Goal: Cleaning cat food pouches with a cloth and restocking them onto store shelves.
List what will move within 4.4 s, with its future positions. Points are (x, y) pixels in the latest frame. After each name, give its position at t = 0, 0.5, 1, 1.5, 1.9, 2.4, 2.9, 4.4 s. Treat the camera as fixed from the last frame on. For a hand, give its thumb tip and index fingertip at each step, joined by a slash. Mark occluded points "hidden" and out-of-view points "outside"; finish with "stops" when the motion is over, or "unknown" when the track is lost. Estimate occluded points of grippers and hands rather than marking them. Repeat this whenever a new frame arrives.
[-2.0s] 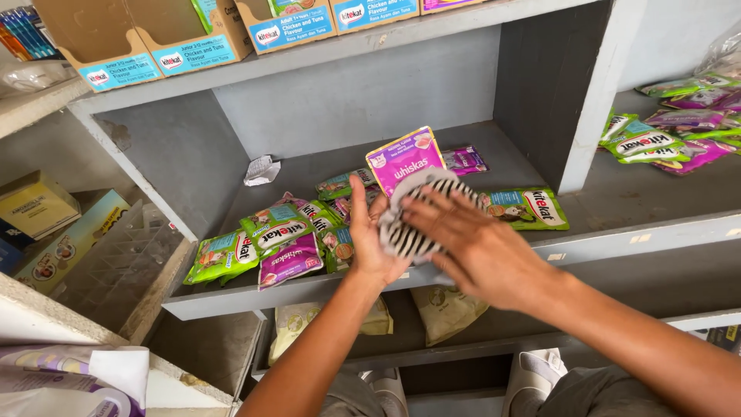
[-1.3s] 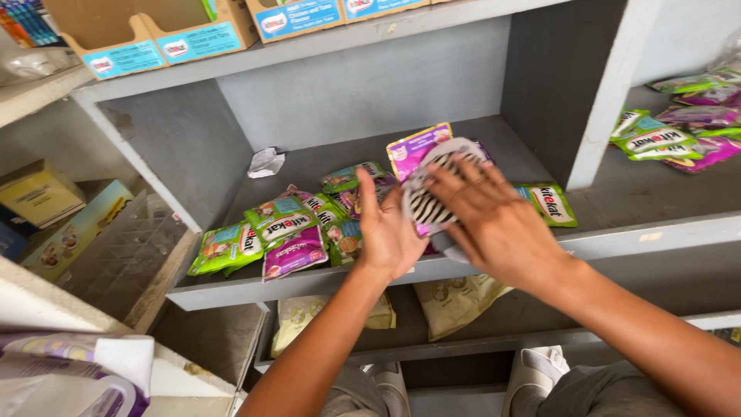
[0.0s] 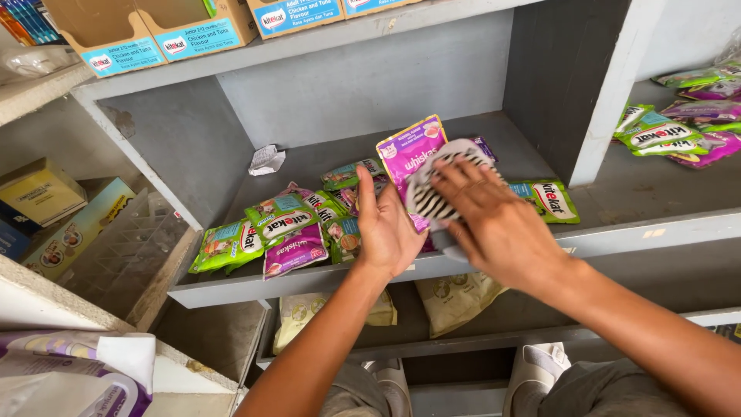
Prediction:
purple Whiskas cat food pouch: (415, 164) (414, 158) (399, 159) (394, 160) (398, 160) (398, 159) (398, 161) (414, 156)
black and white striped cloth: (449, 189) (447, 210) (454, 196) (444, 212) (456, 204) (454, 207) (446, 216) (447, 210)
left hand: (357, 175)/(427, 167) (362, 172)/(416, 166) (381, 167)/(407, 164) (363, 165)/(400, 155) (368, 168)/(408, 150) (367, 167)/(404, 148) (367, 167)/(408, 158) (345, 156)/(411, 152)
right hand: (446, 231)/(433, 183) (438, 255)/(420, 207) (444, 245)/(428, 196) (436, 255)/(420, 207) (440, 242)/(432, 195) (434, 241)/(431, 198) (433, 250)/(421, 208) (448, 242)/(418, 214)

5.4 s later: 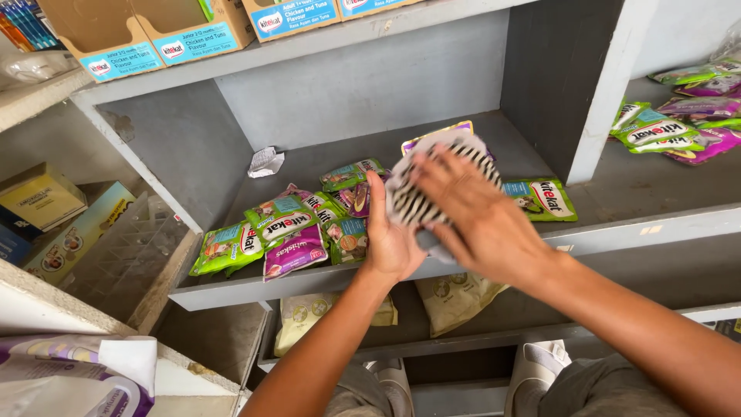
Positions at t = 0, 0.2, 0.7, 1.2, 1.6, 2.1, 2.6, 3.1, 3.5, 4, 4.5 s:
purple Whiskas cat food pouch: (431, 136) (473, 129) (409, 160) (437, 142) (404, 158) (390, 158) (384, 159) (383, 162) (410, 147) (410, 153) (448, 156)
black and white striped cloth: (440, 183) (445, 180) (451, 172) (435, 196) (446, 179) (432, 216) (451, 194) (464, 173) (442, 183) (447, 177) (498, 178)
left hand: (369, 176)/(437, 164) (375, 178)/(432, 163) (362, 178)/(438, 152) (372, 175)/(431, 165) (355, 171)/(425, 157) (345, 167)/(387, 146) (344, 162)/(387, 145) (349, 160)/(390, 142) (345, 167)/(420, 156) (382, 175)/(446, 156) (422, 168)/(394, 129)
right hand: (432, 224)/(418, 170) (432, 224)/(418, 167) (441, 211)/(431, 153) (434, 233)/(415, 178) (441, 217)/(426, 163) (437, 257)/(410, 207) (443, 238)/(422, 188) (454, 215)/(444, 164) (443, 232)/(421, 175) (444, 223)/(429, 165) (472, 181)/(470, 168)

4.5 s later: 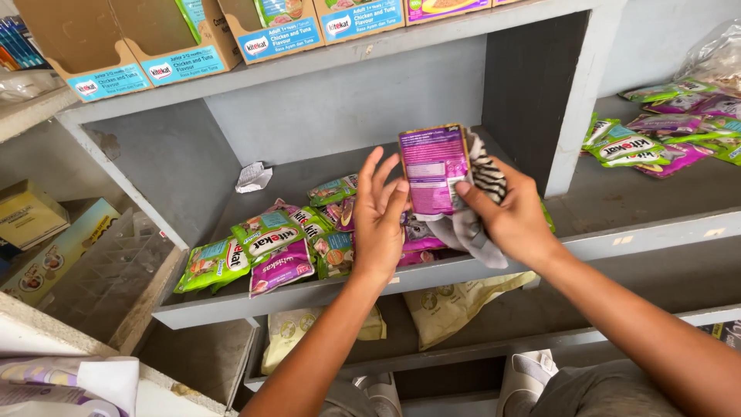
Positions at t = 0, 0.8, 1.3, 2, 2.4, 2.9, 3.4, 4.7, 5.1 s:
purple Whiskas cat food pouch: (434, 171) (422, 151) (439, 150) (422, 157) (403, 193) (417, 161) (407, 171) (406, 163) (402, 164)
black and white striped cloth: (482, 191) (433, 197) (432, 205) (424, 203) (442, 186) (421, 215) (449, 189) (436, 193) (422, 216)
left hand: (409, 182)/(382, 146) (372, 187)/(430, 170) (369, 196)/(438, 181) (356, 199)/(420, 170) (359, 194)/(430, 169) (349, 195)/(417, 176) (352, 188)/(431, 164) (353, 187)/(429, 166) (342, 190)/(409, 177)
right hand: (457, 195)/(455, 182) (426, 239)/(412, 192) (430, 239)/(414, 190) (424, 238)/(412, 192) (431, 225)/(423, 175) (417, 252)/(403, 207) (436, 224)/(429, 177) (432, 237)/(419, 185) (431, 261)/(410, 207)

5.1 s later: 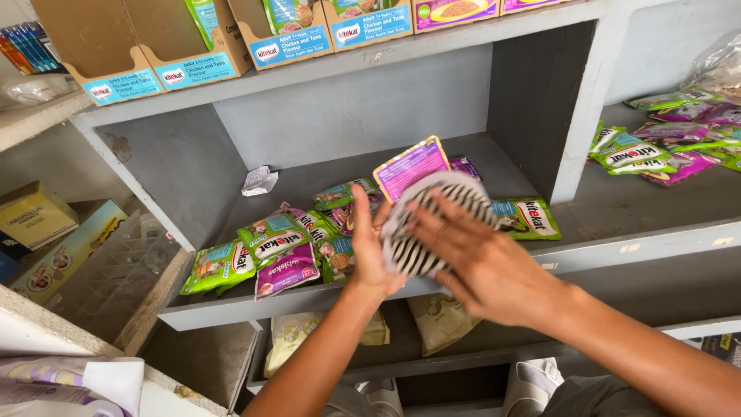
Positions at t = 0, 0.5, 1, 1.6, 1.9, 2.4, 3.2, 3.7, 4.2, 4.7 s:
purple Whiskas cat food pouch: (412, 170) (402, 177) (408, 172) (390, 171) (380, 168) (376, 179) (434, 160) (420, 177) (416, 178) (429, 185)
black and white striped cloth: (432, 222) (438, 205) (431, 222) (435, 218) (437, 211) (439, 211) (442, 206) (466, 193) (452, 203) (462, 204)
left hand: (352, 195)/(419, 184) (349, 193)/(417, 176) (354, 191)/(417, 183) (351, 186)/(398, 164) (365, 183)/(379, 177) (355, 185)/(374, 182) (370, 187)/(442, 182) (371, 190)/(458, 174) (376, 193)/(453, 180) (381, 195)/(458, 166)
right hand: (441, 268)/(420, 213) (442, 250)/(427, 196) (440, 263)/(412, 215) (440, 265)/(417, 213) (441, 264)/(416, 212) (445, 260)/(422, 207) (441, 252)/(422, 204) (460, 239)/(446, 187) (450, 253)/(424, 198) (442, 257)/(452, 165)

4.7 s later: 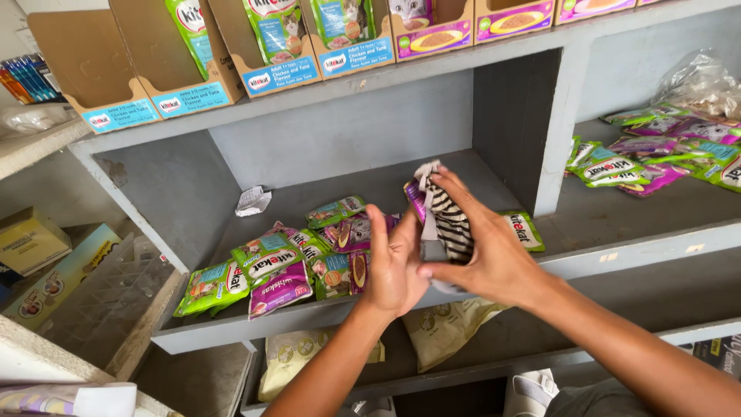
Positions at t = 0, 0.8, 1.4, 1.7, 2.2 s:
purple Whiskas cat food pouch: (415, 199) (415, 210) (369, 188) (369, 189) (418, 174)
black and white striped cloth: (447, 217) (476, 196) (435, 223) (443, 213) (419, 223)
left hand: (369, 210)/(441, 180) (394, 203)/(425, 195) (340, 194)/(380, 173) (338, 192)/(377, 172) (366, 201)/(431, 193)
right hand: (429, 268)/(436, 180) (470, 212)/(465, 169) (436, 273)/(405, 226) (440, 261)/(410, 218) (432, 258)/(406, 213)

